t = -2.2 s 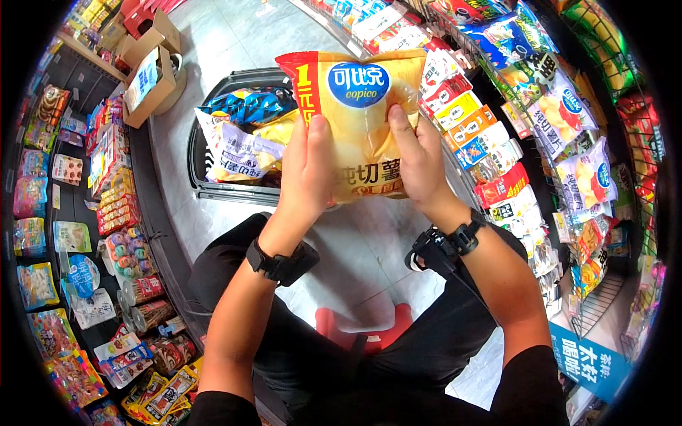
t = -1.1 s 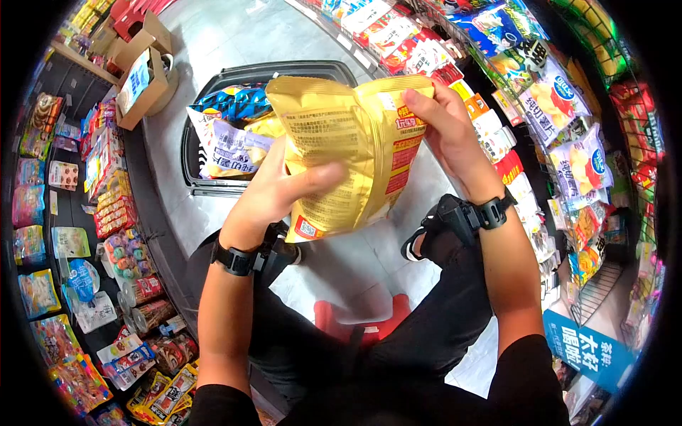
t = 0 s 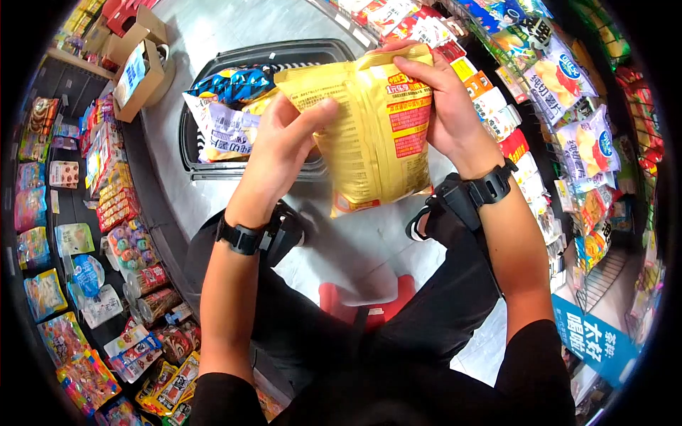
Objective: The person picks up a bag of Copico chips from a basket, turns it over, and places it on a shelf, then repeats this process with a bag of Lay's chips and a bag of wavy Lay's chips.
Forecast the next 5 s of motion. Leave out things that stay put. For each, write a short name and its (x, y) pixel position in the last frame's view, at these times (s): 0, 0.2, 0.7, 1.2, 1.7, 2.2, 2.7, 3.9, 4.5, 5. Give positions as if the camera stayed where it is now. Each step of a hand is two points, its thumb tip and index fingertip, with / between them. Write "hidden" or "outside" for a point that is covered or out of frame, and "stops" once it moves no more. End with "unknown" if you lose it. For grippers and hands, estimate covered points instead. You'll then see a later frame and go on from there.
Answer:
yellow Copico chip bag: (368, 128) (364, 130) (353, 136) (341, 133) (328, 123) (331, 122) (355, 81) (359, 59) (489, 84) hidden
left hand: (326, 99)/(335, 79) (322, 98)/(331, 76) (312, 107)/(326, 73) (293, 97)/(317, 63) (264, 83)/(293, 59) (262, 80)/(293, 61) (365, 125)/(332, 78) (333, 82)/(329, 58) (469, 147)/(462, 85) unknown
right hand: (402, 55)/(386, 43) (397, 60)/(380, 47) (401, 75)/(374, 46) (392, 63)/(365, 48) (361, 88)/(332, 85) (358, 87)/(330, 87) (358, 76)/(367, 48) (393, 81)/(384, 53) (532, 151)/(535, 110) unknown

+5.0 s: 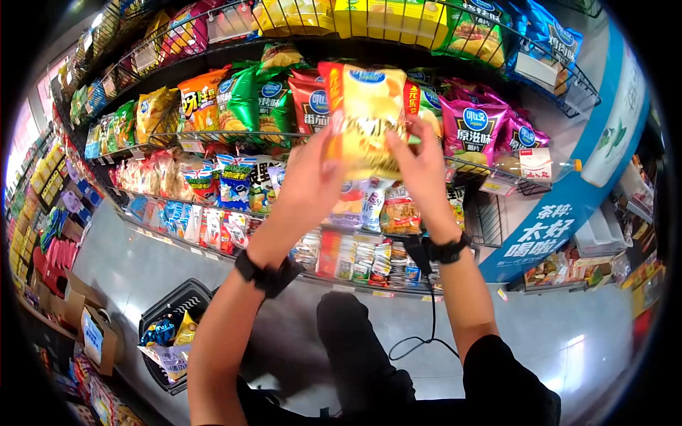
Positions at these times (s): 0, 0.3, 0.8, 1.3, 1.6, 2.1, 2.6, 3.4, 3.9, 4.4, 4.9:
yellow Copico chip bag: (364, 117) (394, 90) (254, 234) stops
purple Copico chip bag: (173, 360) (173, 360) (173, 360) (173, 360) (173, 361) (156, 335) (180, 294) (190, 313) (188, 316) (185, 316) (185, 309)
left hand: (341, 164)/(329, 127) (367, 121)/(364, 101) (326, 174)/(324, 156) (208, 333)/(209, 327) (167, 344)/(153, 335) (144, 337)/(143, 337) (191, 322)/(188, 312) (190, 312)/(188, 305) (172, 310)/(181, 306) (169, 312)/(177, 310) (185, 311)/(180, 309)
right hand: (389, 133)/(405, 117) (404, 109)/(421, 94) (384, 144)/(400, 122) outside/(190, 410) (164, 374)/(154, 369) (209, 350)/(213, 343) (198, 282)/(201, 268) (193, 294)/(193, 290) (196, 290)/(193, 296) (202, 297)/(204, 300) (204, 283)/(203, 297)

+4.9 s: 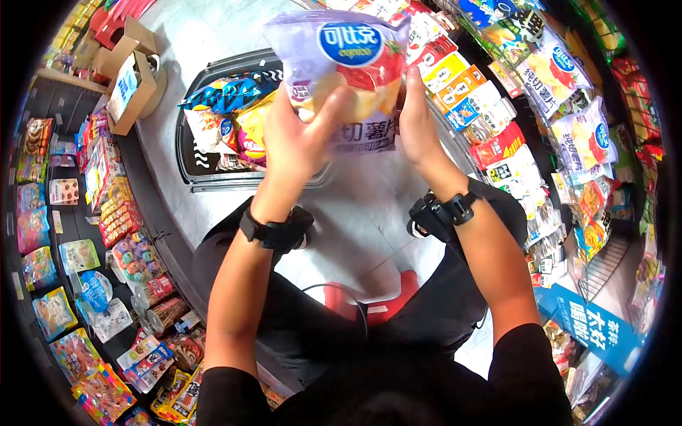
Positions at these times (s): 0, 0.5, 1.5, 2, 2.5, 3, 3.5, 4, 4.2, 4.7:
purple Copico chip bag: (343, 85) (367, 83) (298, 46) (378, 37) (341, 53) (386, 30) (327, 45) (363, 54) (398, 62) (592, 175)
left hand: (344, 91)/(324, 79) (337, 95)/(330, 79) (303, 72)/(311, 58) (282, 79)/(317, 69) (294, 82)/(323, 74) (351, 109)/(327, 86) (406, 140)/(366, 84) (354, 114)/(353, 93) (377, 124)/(369, 99) (570, 204)/(569, 161)
right hand: (410, 69)/(374, 84) (427, 71)/(390, 70) (381, 92)/(395, 51) (381, 105)/(359, 119) (373, 107)/(357, 104) (388, 79)/(383, 81) (370, 120)/(378, 73) (412, 124)/(415, 91) (434, 128)/(435, 107) (589, 219)/(581, 209)

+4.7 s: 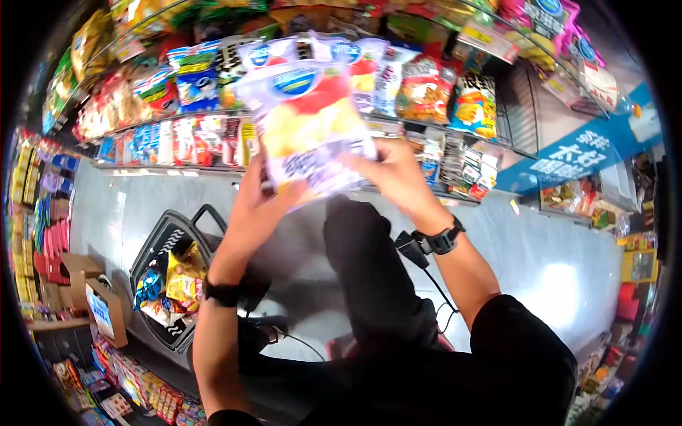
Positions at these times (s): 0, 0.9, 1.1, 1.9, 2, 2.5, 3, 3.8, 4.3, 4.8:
purple Copico chip bag: (307, 128) (413, 70) (407, 81) stops
yellow Lay's chip bag: (184, 280) (184, 280) (184, 280) (184, 278) (174, 278) (167, 300) (161, 269) (137, 262) (137, 262) (133, 247)
left hand: (302, 184)/(281, 149) (369, 130)/(359, 110) (248, 211)/(243, 198) (186, 322)/(183, 320) (183, 320)/(180, 319) (134, 301)/(144, 281) (141, 285)/(133, 271) (154, 284)/(147, 275) (153, 292)/(148, 280) (158, 286)/(159, 277)
right hand: (342, 160)/(340, 157) (419, 113)/(439, 88) (349, 137)/(347, 115) (189, 284)/(187, 271) (180, 287)/(176, 276) (167, 289)/(145, 299) (158, 277)/(160, 260) (153, 271)/(141, 246) (161, 277)/(165, 265) (163, 268)/(166, 256)

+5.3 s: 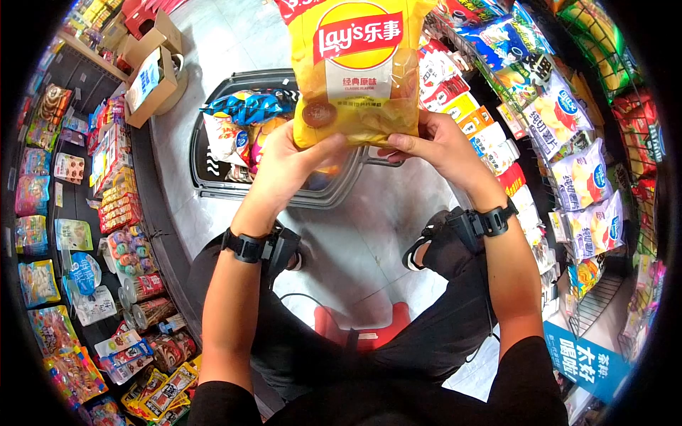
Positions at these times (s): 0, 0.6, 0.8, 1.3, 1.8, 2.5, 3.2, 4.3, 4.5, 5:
yellow Lay's chip bag: (357, 67) (352, 71) (353, 74) (395, 82) (292, 70) (340, 59) (317, 64) (376, 68) (386, 78) (545, 168)
left hand: (340, 134)/(343, 127) (341, 135)/(342, 132) (341, 136)/(341, 132) (377, 152)/(367, 131) (330, 132)/(338, 126) (328, 147)/(334, 133) (324, 146)/(336, 129) (365, 151)/(361, 129) (366, 144)/(367, 129) (426, 168)/(433, 155)
right hand: (392, 134)/(384, 126) (391, 135)/(383, 131) (391, 135)/(383, 132) (388, 138)/(397, 131) (399, 125)/(405, 86) (407, 141)/(395, 139) (401, 129)/(386, 130) (380, 157)/(386, 151) (378, 155)/(384, 147) (442, 240)/(467, 199)

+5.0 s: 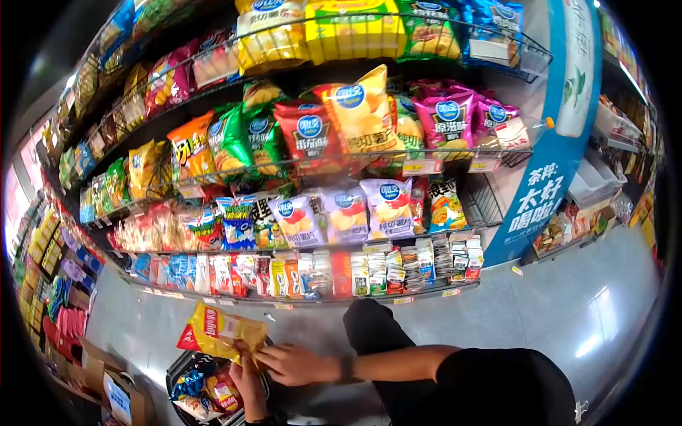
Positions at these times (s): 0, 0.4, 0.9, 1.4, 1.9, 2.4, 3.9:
yellow Lay's chip bag: (224, 332) (422, 219) (508, 115) (443, 101) (440, 106) (438, 111) (155, 381)
left hand: (244, 352)/(245, 343) (373, 274)/(375, 271) (479, 138)/(468, 137) (410, 119)/(396, 106) (415, 138)/(403, 134) (409, 154)/(404, 138) (193, 379)/(200, 379)
right hand: (277, 367)/(263, 345) (415, 259)/(416, 226) (500, 144)/(501, 135) (440, 129)/(447, 119) (447, 138)/(451, 130) (446, 147)/(449, 135) outside/(186, 421)

